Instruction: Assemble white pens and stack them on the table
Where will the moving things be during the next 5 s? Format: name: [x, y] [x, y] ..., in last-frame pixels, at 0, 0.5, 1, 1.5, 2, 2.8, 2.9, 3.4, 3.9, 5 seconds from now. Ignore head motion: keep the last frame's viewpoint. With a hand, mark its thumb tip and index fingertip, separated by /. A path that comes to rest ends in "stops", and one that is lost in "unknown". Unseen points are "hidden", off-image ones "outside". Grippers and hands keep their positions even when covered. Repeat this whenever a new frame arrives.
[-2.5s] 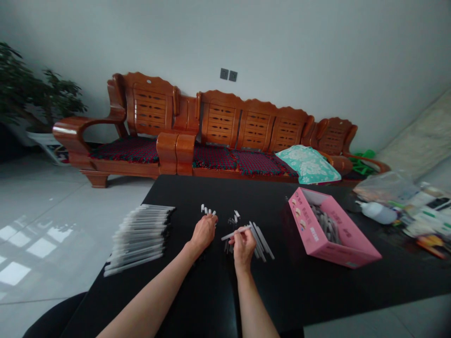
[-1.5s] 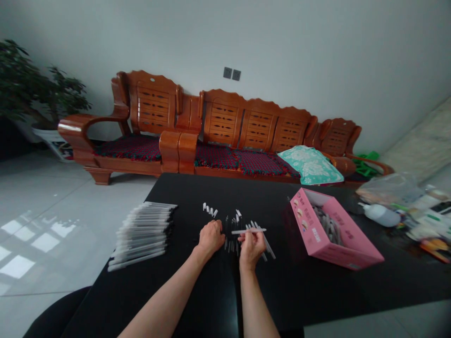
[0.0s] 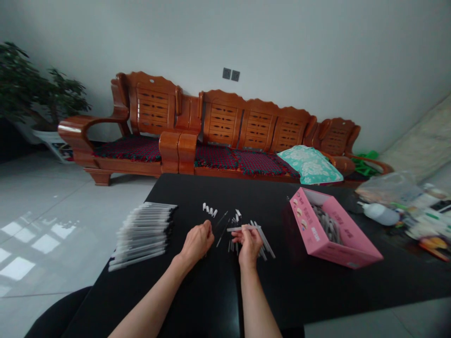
white pen barrel: [244, 228] [247, 226] [242, 227] [234, 228] [237, 227] [234, 229] [234, 229] [234, 228] [231, 229] [229, 230]
thin ink refill: [220, 221] [216, 232] [217, 231] hidden hidden hidden hidden hidden hidden hidden
left hand: [210, 231]/[211, 232] [203, 237]/[205, 240] [203, 233]/[206, 234] [216, 231]/[220, 225] [205, 231]/[208, 225] [199, 225]/[202, 222] [198, 226]/[201, 221] [195, 240]/[198, 238] [214, 236]/[213, 233] [214, 236]/[212, 235]
right hand: [245, 226]/[245, 226] [247, 224]/[246, 225] [243, 224]/[243, 226] [236, 226]/[235, 226] stops

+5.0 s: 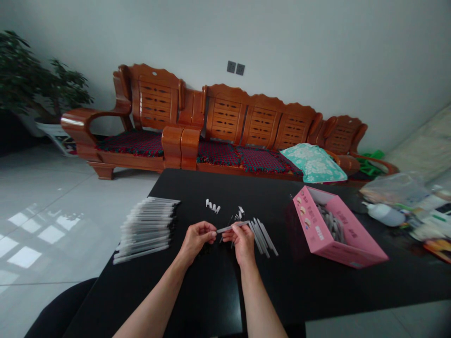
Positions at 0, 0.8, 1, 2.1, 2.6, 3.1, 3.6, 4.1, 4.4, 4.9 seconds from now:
white pen barrel: [233, 227] [233, 227] [233, 227] [233, 227] [232, 227] [232, 227] [233, 227] [235, 230] [233, 232] [221, 235]
small black pen tip: [216, 232] [216, 232] [216, 232] [217, 232] [216, 232] [216, 231] [216, 231] [223, 244] hidden hidden
left hand: [218, 233]/[216, 231] [219, 234]/[214, 228] [215, 228]/[215, 237] [218, 231]/[216, 232] [217, 230]/[216, 233] [216, 229]/[216, 238] [217, 230]/[215, 236] [197, 220]/[199, 219] [203, 226]/[204, 224] [202, 218]/[204, 212]
right hand: [233, 225]/[234, 225] [234, 225]/[234, 225] [234, 225]/[234, 225] [234, 225]/[234, 224] [233, 224]/[234, 225] [234, 224]/[234, 225] [233, 225]/[233, 225] [236, 225]/[235, 227] [232, 226]/[227, 229] [219, 234]/[214, 226]

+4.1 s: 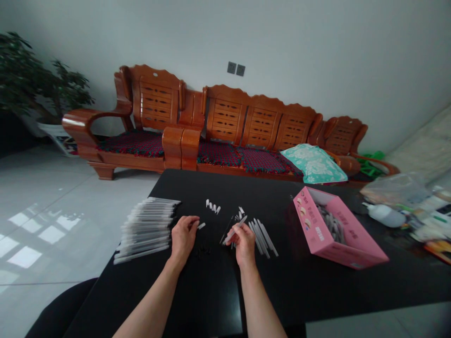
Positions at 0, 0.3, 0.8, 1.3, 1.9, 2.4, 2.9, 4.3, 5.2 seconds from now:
white pen barrel: [235, 230] [233, 233] [221, 235] [215, 235] [215, 236] [214, 235] hidden hidden hidden
white pen barrel: hidden hidden hidden hidden hidden [255, 239] [255, 239] [254, 237] [258, 222]
left hand: [198, 221]/[199, 219] [203, 227]/[204, 224] [202, 219]/[204, 213] [204, 219]/[204, 217] stops
right hand: [236, 226]/[235, 227] [232, 226]/[227, 229] [219, 235]/[214, 227] [215, 237]/[210, 229] [216, 237]/[211, 242] [217, 235]/[212, 239] [221, 233]/[218, 237] [255, 239]/[256, 241] [255, 221]/[255, 221]

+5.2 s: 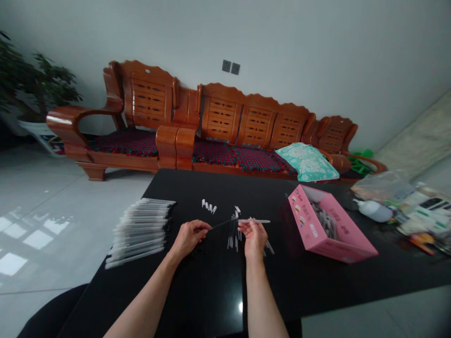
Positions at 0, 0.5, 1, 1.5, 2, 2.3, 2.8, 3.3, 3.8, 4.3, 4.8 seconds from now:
white pen barrel: [254, 221] [252, 221] [235, 225] [239, 225] [238, 225] [238, 225] [234, 224] [232, 224] [231, 225] [234, 225] [235, 225]
white pen cap: [214, 209] [214, 209] [214, 209] [214, 209] [213, 217] [212, 221] [214, 224] [216, 226] [216, 226] [204, 229] [203, 228]
left hand: [207, 231]/[211, 229] [207, 231]/[211, 230] [219, 232]/[220, 226] [212, 212]/[215, 208] [214, 219]/[219, 221] [210, 219]/[210, 217] [211, 222]/[211, 225] [214, 223]/[212, 226] [213, 223]/[212, 226] [201, 225]/[203, 222] [206, 250]/[211, 247]
right hand: [251, 220]/[251, 220] [249, 220]/[249, 220] [233, 225]/[233, 225] stops

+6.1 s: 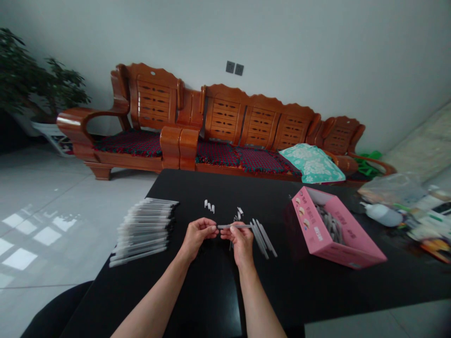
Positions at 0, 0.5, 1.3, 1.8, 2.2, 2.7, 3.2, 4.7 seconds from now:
small black pen tip: [217, 227] [217, 227] [217, 227] [217, 227] [217, 228] [217, 228] [216, 227] [225, 236]
left hand: [216, 227]/[215, 225] [216, 226]/[216, 227] [218, 227]/[216, 219] [218, 227]/[217, 215] [218, 228]/[217, 215] [217, 226]/[217, 214] [217, 224]/[218, 215] [201, 220]/[202, 215]

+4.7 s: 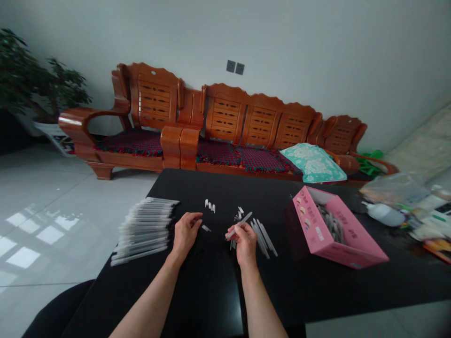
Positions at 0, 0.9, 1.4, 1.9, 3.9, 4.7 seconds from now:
white pen barrel: [239, 224] [221, 232] [220, 234] [221, 234] hidden hidden
left hand: [202, 220]/[203, 214] [202, 217]/[206, 216] [206, 219]/[210, 216] [209, 219]/[212, 216] unknown
right hand: [237, 226]/[237, 227] [223, 234]/[218, 233] [221, 235]/[216, 237] [223, 232]/[219, 237] [230, 227]/[226, 232] [252, 229]/[251, 233]

